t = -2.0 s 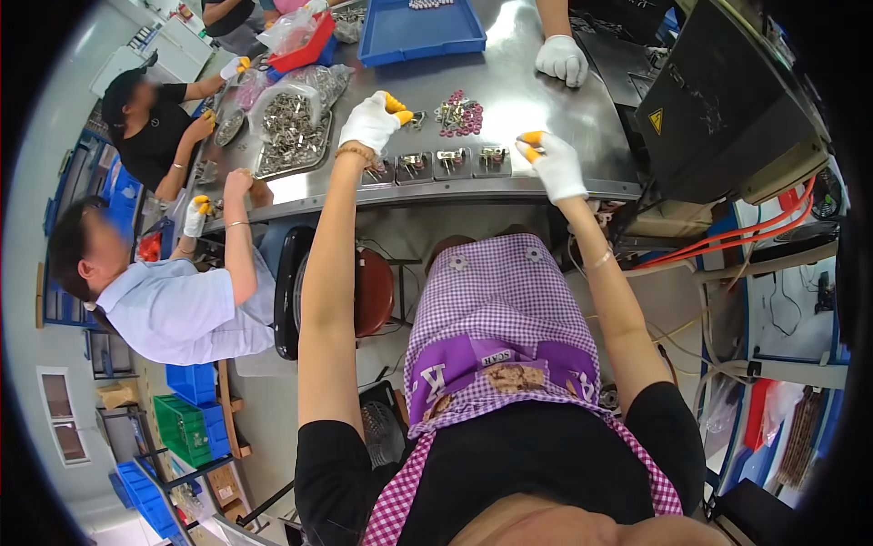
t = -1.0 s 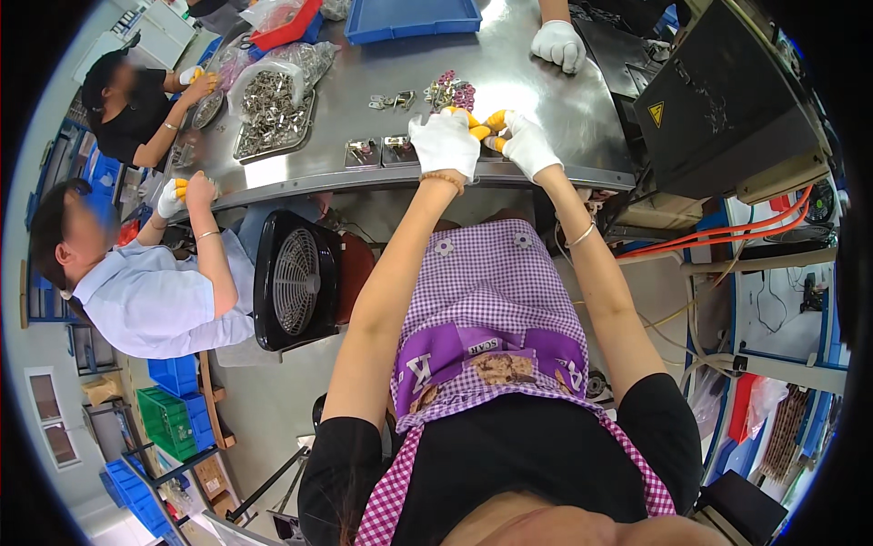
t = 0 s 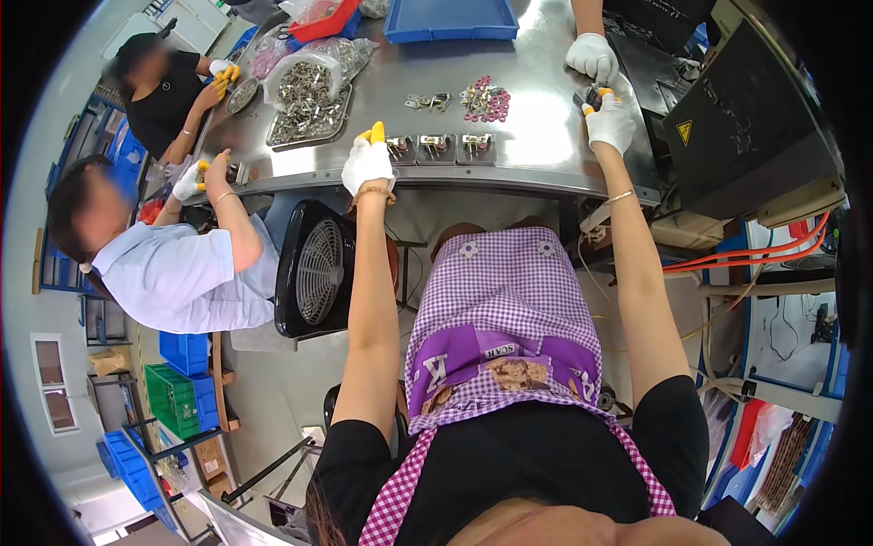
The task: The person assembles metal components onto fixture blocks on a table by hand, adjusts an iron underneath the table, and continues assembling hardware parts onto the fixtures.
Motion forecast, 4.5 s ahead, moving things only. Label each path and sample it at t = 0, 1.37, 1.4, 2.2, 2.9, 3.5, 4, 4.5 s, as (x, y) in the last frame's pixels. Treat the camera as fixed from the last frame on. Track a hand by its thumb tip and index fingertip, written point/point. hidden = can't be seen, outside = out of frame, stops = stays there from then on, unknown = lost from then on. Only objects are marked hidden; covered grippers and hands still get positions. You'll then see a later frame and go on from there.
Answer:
metal fixture block: (589, 98) (611, 83) (611, 83) hidden hidden hidden hidden hidden
metal fixture block: (476, 147) (476, 147) (476, 147) (476, 147) (545, 151) (557, 150) (592, 105) (592, 97)
metal fixture block: (400, 149) (460, 149) stops
left hand: (381, 129)/(367, 134) (423, 133)/(422, 126) (424, 138)/(424, 130) (469, 198)/(467, 184) (520, 158)/(510, 140) (531, 135)/(526, 132) (447, 106)/(450, 100) (425, 101)/(419, 104)
right hand: (589, 107)/(601, 97) (562, 89)/(569, 79) (549, 89)/(554, 80) (492, 79)/(496, 76) (556, 150)/(556, 145) (554, 156)/(551, 140) (592, 119)/(604, 106) (595, 107)/(605, 94)

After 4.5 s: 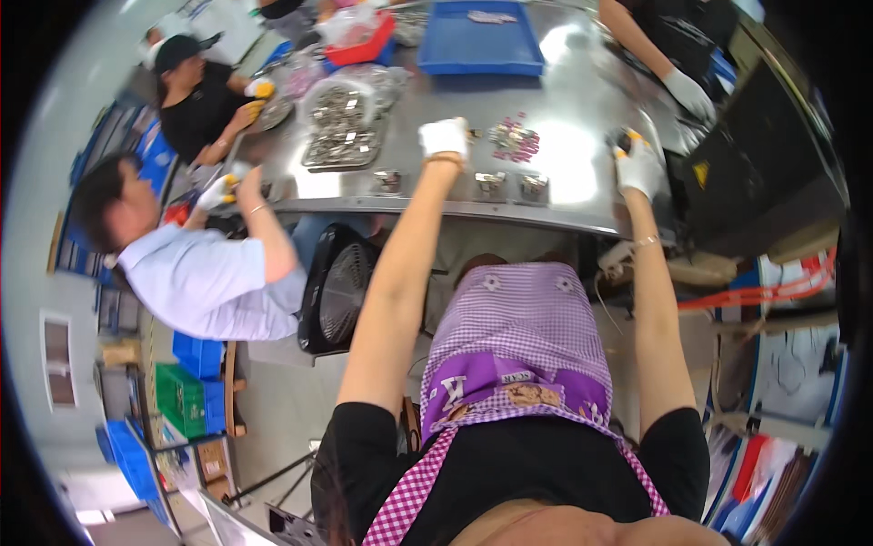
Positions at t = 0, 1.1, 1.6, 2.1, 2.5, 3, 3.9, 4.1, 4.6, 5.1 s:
metal fixture block: (621, 141) (626, 141) (649, 124) hidden hidden hidden hidden hidden hidden hidden
metal fixture block: (533, 187) (533, 187) (533, 187) (533, 187) (533, 187) (542, 188) (537, 185) (542, 183) (544, 194) (611, 157)
left hand: (462, 133)/(456, 136) (532, 278)/(540, 266) (530, 285)/(537, 281) (532, 285)/(539, 280) (535, 280)/(542, 269) (509, 180)/(505, 170) (519, 165)/(506, 160) (529, 170)/(515, 166) (523, 172)/(517, 165) (467, 178)/(457, 163)
right hand: (623, 150)/(634, 136) (628, 152)/(637, 137) (589, 150)/(588, 137) (554, 146)/(551, 137) (564, 149)/(558, 140) (554, 179)/(554, 173) (543, 188)/(541, 178) (541, 185)/(539, 171) (541, 196)/(540, 177) (615, 174)/(622, 156)

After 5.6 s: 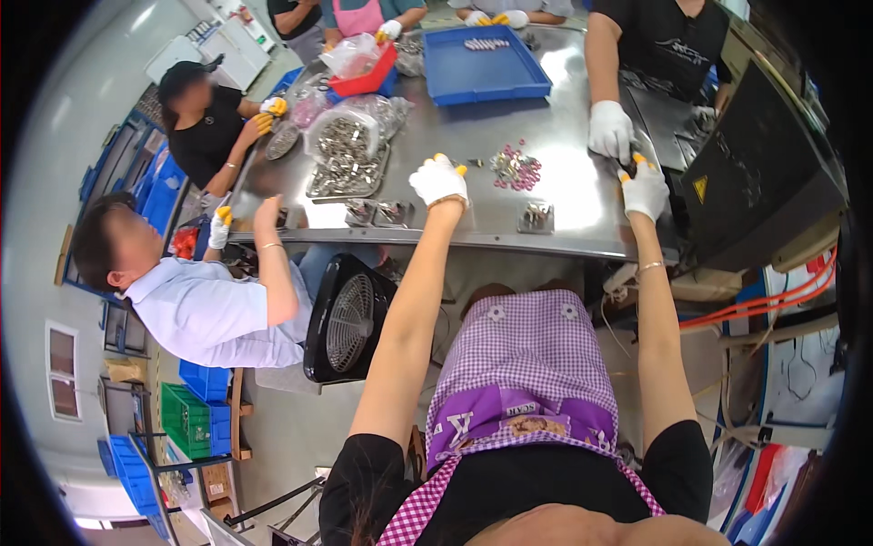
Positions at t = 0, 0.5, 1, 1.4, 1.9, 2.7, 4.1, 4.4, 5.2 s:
metal fixture block: (633, 164) (672, 142) hidden hidden hidden hidden hidden hidden hidden
metal fixture block: (536, 217) (536, 217) (536, 217) (539, 211) (540, 214) (544, 218) (666, 143) hidden hidden
metal fixture block: (393, 214) (393, 214) (393, 214) (393, 214) (393, 214) (393, 214) (393, 214) (393, 214) (534, 215)
metal fixture block: hidden (379, 211) (379, 211) (379, 211) (379, 211) (379, 211) (442, 209) (458, 213) (458, 213)
left hand: (447, 165)/(438, 165) (447, 162)/(443, 163) (488, 175)/(484, 170) (518, 224)/(510, 209) (528, 198)/(519, 192) (526, 195)/(516, 186) (425, 197)/(416, 197) (439, 174)/(433, 163) (434, 161)/(433, 156)
right hand: (626, 171)/(638, 158) (582, 171)/(580, 159) (542, 164)/(542, 159) (549, 204)/(548, 196) (543, 216)/(543, 205) (545, 224)/(545, 206) (573, 175)/(573, 164) (545, 181)/(543, 173) (539, 214)/(538, 206)

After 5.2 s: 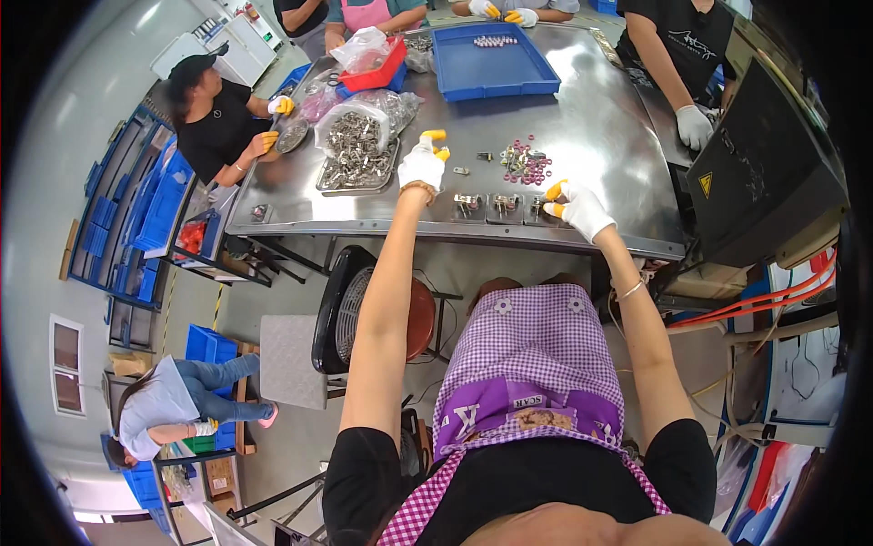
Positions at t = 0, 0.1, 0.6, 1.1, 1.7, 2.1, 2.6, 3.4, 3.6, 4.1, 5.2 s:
metal fixture block: (542, 210) (541, 211) (548, 209) (548, 215) (634, 175) (630, 166) (632, 170) (646, 152) (673, 141) hidden hidden
metal fixture block: (505, 207) (505, 207) (505, 207) (505, 207) (505, 207) (505, 207) (505, 207) (505, 207) (505, 207) (505, 207) (564, 217)
small metal plate: (461, 171) (461, 171) (461, 171) (461, 171) (461, 171) (461, 171) (468, 174) hidden hidden hidden (526, 182)
left hand: (443, 158)/(441, 153) (454, 152)/(451, 146) (539, 189)/(531, 186) (531, 192)/(525, 191) (431, 192)/(417, 188) (447, 196)/(437, 192) (468, 178)/(456, 168) (469, 198)/(464, 188) (467, 198)/(462, 188) (472, 199)/(465, 188) (520, 191)/(512, 184)
right hand: (546, 210)/(545, 202) (547, 211)/(545, 203) (547, 206)/(548, 194) (548, 216)/(547, 197) (632, 187)/(639, 172) (636, 176)/(646, 163) (636, 179)/(645, 166) (639, 164)/(653, 156) (586, 168)/(583, 158) (573, 182)/(572, 177) (567, 213)/(564, 205)

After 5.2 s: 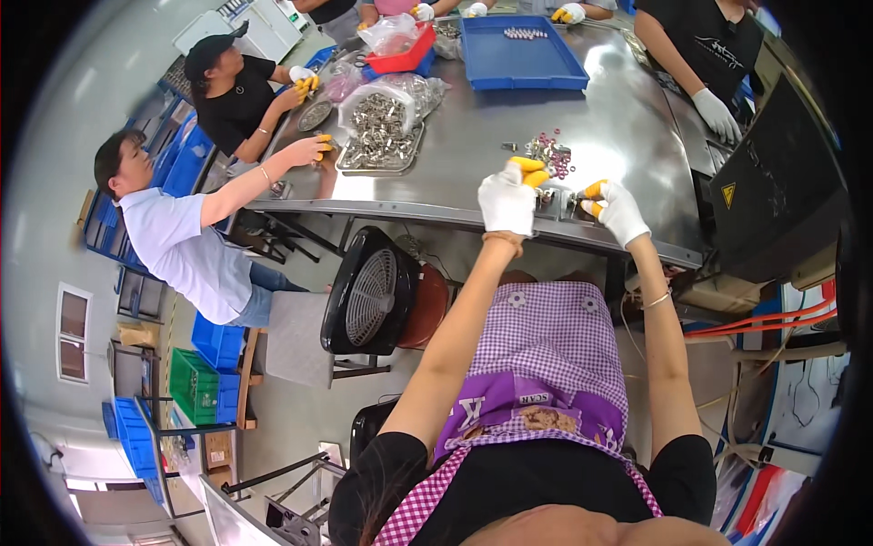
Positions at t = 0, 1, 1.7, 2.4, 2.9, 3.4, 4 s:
metal fixture block: (584, 209) (584, 208) (658, 161) (664, 161) (708, 145) hidden hidden
metal fixture block: (548, 202) (548, 202) (548, 202) (548, 202) (548, 202) (569, 200) (575, 204)
small metal plate: (509, 146) (509, 146) (509, 146) (498, 179) hidden hidden (564, 194)
left hand: (540, 181)/(533, 174) (568, 186)/(563, 175) (520, 177)/(518, 162) (498, 188)/(495, 177) (507, 195)/(504, 184) (507, 195)/(503, 184) (554, 199)/(549, 189)
right hand: (585, 208)/(583, 199) (580, 216)/(582, 198) (657, 171)/(669, 165) (657, 170)/(670, 161) (586, 175)/(583, 168) (585, 190)/(586, 180) (580, 207)/(580, 199)

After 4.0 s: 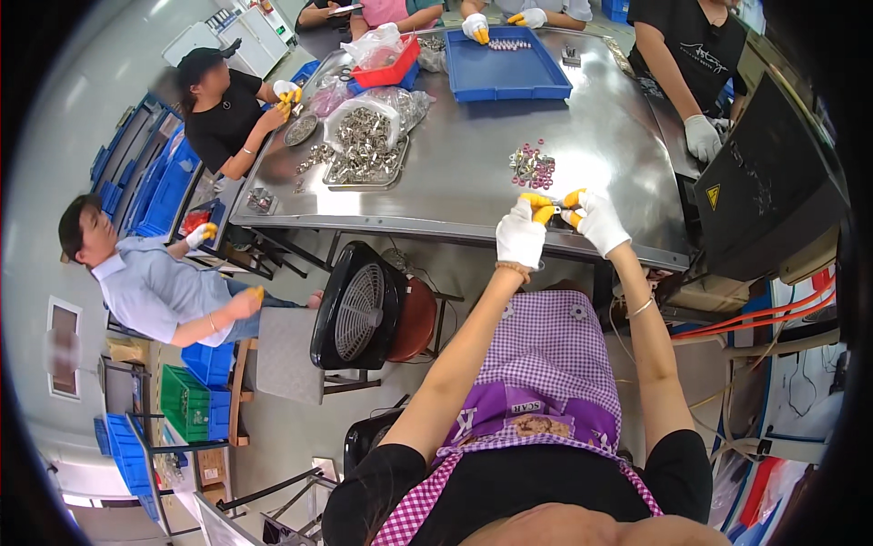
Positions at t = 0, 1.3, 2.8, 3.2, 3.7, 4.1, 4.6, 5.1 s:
metal fixture block: (565, 216) (571, 210) (653, 170) (651, 171) (653, 171) (651, 170) (659, 175) (680, 150)
bunch of small metal plates: (521, 161) (521, 161) (528, 157) (501, 168) stops
left hand: (544, 211)/(540, 201) (548, 207)/(543, 202) (519, 162)/(518, 154) (498, 171)/(496, 163) (476, 205)/(472, 188) (493, 201)/(486, 188) (508, 202)/(505, 192) (493, 206)/(493, 196)
right hand: (570, 218)/(570, 210) (565, 217)/(564, 205) (648, 183)/(660, 175) (649, 183)/(661, 176) (650, 181)/(661, 169) (652, 183)/(664, 172) (656, 187)/(668, 176) (642, 174)/(658, 160)

